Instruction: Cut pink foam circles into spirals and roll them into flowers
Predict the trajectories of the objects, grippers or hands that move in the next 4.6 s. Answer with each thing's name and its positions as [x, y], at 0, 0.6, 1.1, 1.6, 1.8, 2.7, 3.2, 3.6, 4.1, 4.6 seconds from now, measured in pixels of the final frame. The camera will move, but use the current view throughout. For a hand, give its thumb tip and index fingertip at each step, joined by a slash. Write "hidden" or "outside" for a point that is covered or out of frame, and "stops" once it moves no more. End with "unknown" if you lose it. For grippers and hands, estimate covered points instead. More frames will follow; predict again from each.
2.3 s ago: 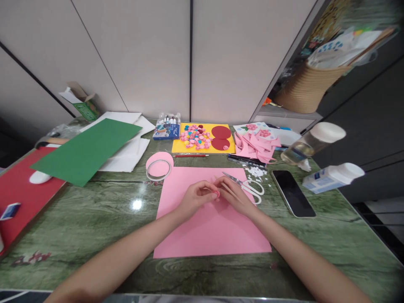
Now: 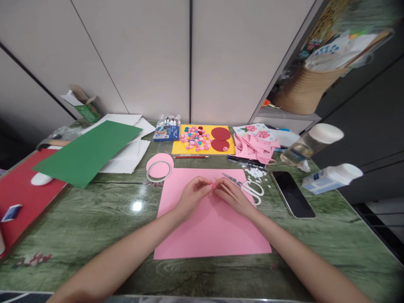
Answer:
left hand: [212, 187]/[210, 185] [212, 188]/[211, 185] [212, 189]/[210, 183] [214, 191]/[212, 189] [213, 191]/[215, 187] [209, 195]/[213, 187] [215, 194]/[214, 190] [214, 190]/[212, 188] stops

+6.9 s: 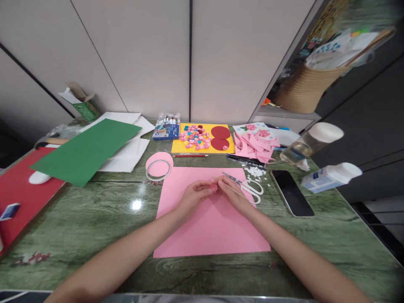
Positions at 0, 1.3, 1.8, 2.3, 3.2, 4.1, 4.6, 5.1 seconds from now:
rolled pink foam flower: [215, 187] [211, 189] [206, 184] [206, 183] [207, 182] [200, 131] hidden hidden
left hand: [215, 191]/[214, 185] [211, 187]/[209, 185] [208, 184]/[207, 179] [208, 183]/[207, 179] [209, 183]/[203, 176] [205, 129]/[204, 126] outside [191, 237]/[193, 215]
right hand: [221, 182]/[216, 187] [217, 189]/[218, 188] [218, 188]/[217, 187] [218, 189]/[216, 188] [217, 189]/[216, 188] [219, 190]/[217, 189] [218, 190]/[212, 186] [240, 184]/[234, 175]

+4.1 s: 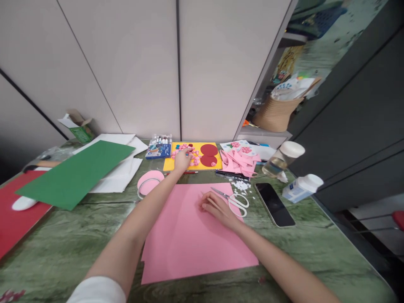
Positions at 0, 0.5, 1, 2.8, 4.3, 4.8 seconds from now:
white-handled scissors: [231, 199] [231, 199] [225, 198] [230, 199] [237, 202] [236, 210]
pink foam circle: [151, 182] [151, 182] [151, 182] [151, 181] [201, 187] [202, 191]
left hand: [194, 149]/[193, 146] outside [178, 251]/[182, 231] [151, 180]/[148, 172] [199, 175]/[201, 170] [193, 191]/[204, 168]
right hand: [206, 205]/[205, 204] [207, 205]/[201, 201] [226, 199]/[221, 190] [236, 205]/[237, 202] [238, 215]/[231, 215] [236, 220]/[231, 219]

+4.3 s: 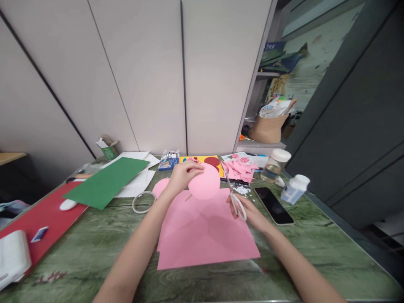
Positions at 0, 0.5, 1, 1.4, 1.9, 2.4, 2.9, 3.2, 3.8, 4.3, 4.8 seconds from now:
left hand: [202, 171]/[203, 169] [199, 184]/[206, 167] [197, 183]/[204, 169] [200, 177]/[202, 176] [201, 181]/[206, 169] [198, 181]/[207, 170] [200, 181]/[207, 174] [200, 180]/[207, 174] [200, 184]/[209, 174] [198, 182]/[208, 177] [200, 185]/[210, 177]

